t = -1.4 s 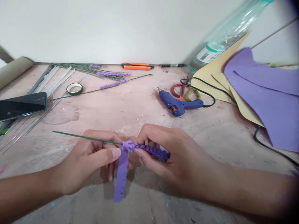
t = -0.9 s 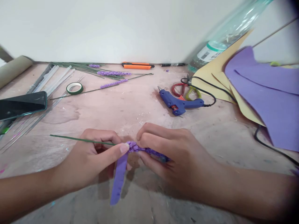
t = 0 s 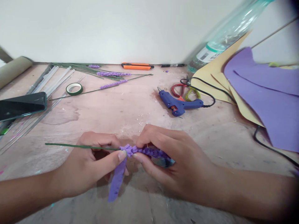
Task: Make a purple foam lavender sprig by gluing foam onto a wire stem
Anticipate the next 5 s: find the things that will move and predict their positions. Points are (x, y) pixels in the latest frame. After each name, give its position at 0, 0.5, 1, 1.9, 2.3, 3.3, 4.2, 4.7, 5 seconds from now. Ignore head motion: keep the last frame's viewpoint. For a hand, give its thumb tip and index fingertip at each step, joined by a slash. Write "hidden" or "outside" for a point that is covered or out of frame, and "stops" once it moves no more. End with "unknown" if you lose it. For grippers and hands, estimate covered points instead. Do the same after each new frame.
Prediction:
purple foam lavender sprig on green wire: (127, 150) (126, 152) (128, 154) (126, 138) (126, 137) (131, 162) (126, 141) stops
blue hot glue gun: (177, 104) (177, 104) (177, 104) (201, 100) (195, 169) hidden (192, 176) (188, 171) (187, 171)
left hand: (128, 154)/(124, 167) (126, 155)/(124, 167) (123, 150)/(119, 176) (118, 136)/(115, 163) (118, 136)/(119, 161) (124, 157)/(112, 185) (119, 139)/(118, 168) (121, 142)/(124, 171) (121, 141)/(124, 171)
right hand: (139, 149)/(139, 153) (139, 152)/(141, 158) (139, 155)/(140, 161) (191, 106)/(190, 103) (180, 169)/(173, 156) unknown

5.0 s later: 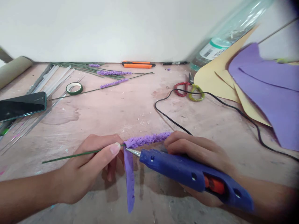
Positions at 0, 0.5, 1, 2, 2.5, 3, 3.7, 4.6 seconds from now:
purple foam lavender sprig on green wire: (128, 144) (128, 144) (128, 143) (127, 142) (126, 141) (122, 134) (127, 150) (129, 144)
blue hot glue gun: (192, 174) (193, 176) (194, 178) (191, 181) (184, 174) (222, 179) (187, 112) (187, 112)
left hand: (122, 142)/(125, 173) (121, 141)/(124, 172) (120, 142)/(122, 171) (122, 140)/(123, 173) (120, 141)/(124, 169) (115, 135)/(117, 163) (118, 146)/(127, 173) (123, 143)/(128, 167)
right hand: (174, 181)/(171, 161) (180, 182)/(174, 163) (182, 181)/(175, 165) (182, 184)/(176, 168) (170, 174)/(174, 168) (188, 168)/(191, 161) (155, 146)/(142, 147) (133, 141)/(135, 163)

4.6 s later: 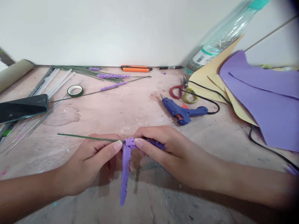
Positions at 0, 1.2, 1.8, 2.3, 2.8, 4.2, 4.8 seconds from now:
purple foam lavender sprig on green wire: (128, 143) (128, 152) (127, 151) (132, 149) (131, 153) (125, 153) (122, 152)
left hand: (123, 142)/(128, 165) (129, 151)/(120, 170) (126, 155)/(122, 169) (126, 161)/(127, 169) (127, 164)/(124, 177) (127, 166)/(120, 175) (122, 149)/(120, 172)
right hand: (132, 140)/(134, 161) (133, 154)/(140, 162) (135, 151)/(137, 159) (139, 150)/(132, 150) (133, 149)/(133, 164) (130, 154)/(126, 161) (129, 159)/(123, 158)

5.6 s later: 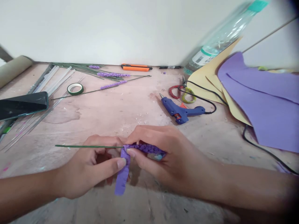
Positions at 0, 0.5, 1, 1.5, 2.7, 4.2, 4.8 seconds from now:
purple foam lavender sprig on green wire: (125, 149) (126, 151) (122, 153) (124, 147) (127, 144) (127, 155) (126, 142)
blue hot glue gun: (179, 111) (179, 111) (179, 111) (179, 111) (178, 111) (184, 116) (182, 160)
left hand: (129, 160)/(124, 169) (127, 154)/(122, 170) (124, 146)/(116, 168) (124, 147)/(115, 164) (119, 146)/(116, 167) (122, 152)/(119, 169) (122, 142)/(125, 160)
right hand: (130, 148)/(130, 155) (133, 151)/(132, 159) (135, 157)/(130, 161) (131, 148)/(129, 152) (182, 109)/(174, 104) (173, 124)/(175, 125) (166, 160)/(167, 154)

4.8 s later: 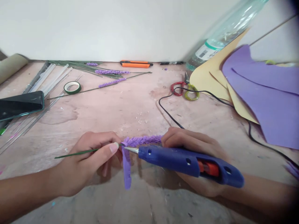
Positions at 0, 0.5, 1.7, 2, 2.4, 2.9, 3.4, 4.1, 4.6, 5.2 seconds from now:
purple foam lavender sprig on green wire: (126, 143) (126, 142) (126, 142) (126, 142) (126, 142) (126, 141) (125, 139) (127, 150) (128, 143) (132, 148)
blue hot glue gun: (187, 163) (184, 163) (186, 169) (183, 168) (181, 168) (177, 170) (182, 140) (187, 105) stops
left hand: (121, 144)/(124, 162) (121, 142)/(127, 163) (119, 141)/(126, 158) (120, 141)/(123, 162) (120, 142)/(122, 163) (120, 142)/(123, 160) (118, 141)/(118, 162) (120, 148)/(128, 162) (124, 152)/(129, 163) (135, 171)/(131, 180)
right hand: (168, 162)/(170, 156) (168, 163)/(170, 157) (168, 171)/(170, 161) (168, 167)/(170, 159) (167, 168)/(169, 160) (165, 169)/(168, 162) unknown

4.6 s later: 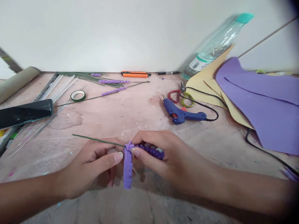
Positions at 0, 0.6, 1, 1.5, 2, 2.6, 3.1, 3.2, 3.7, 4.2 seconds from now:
purple foam lavender sprig on green wire: (129, 147) (133, 151) (131, 150) (131, 152) (129, 154) (129, 150) (127, 153) (127, 153) (125, 154) (129, 161)
left hand: (126, 154)/(130, 166) (135, 173)/(132, 181) (134, 175)/(133, 181) (133, 179)/(134, 180) (130, 162)/(130, 175) (126, 163)/(125, 169) (127, 169)/(118, 174) (126, 168)/(118, 176) (126, 151)/(123, 174) (127, 160)/(125, 179)
right hand: (131, 149)/(134, 161) (136, 156)/(136, 159) (132, 148)/(133, 162) (134, 152)/(129, 157) (136, 154)/(131, 162) (137, 152)/(128, 160) (136, 154)/(126, 155) (137, 154)/(128, 156) (139, 163)/(128, 159) (131, 159)/(131, 168)

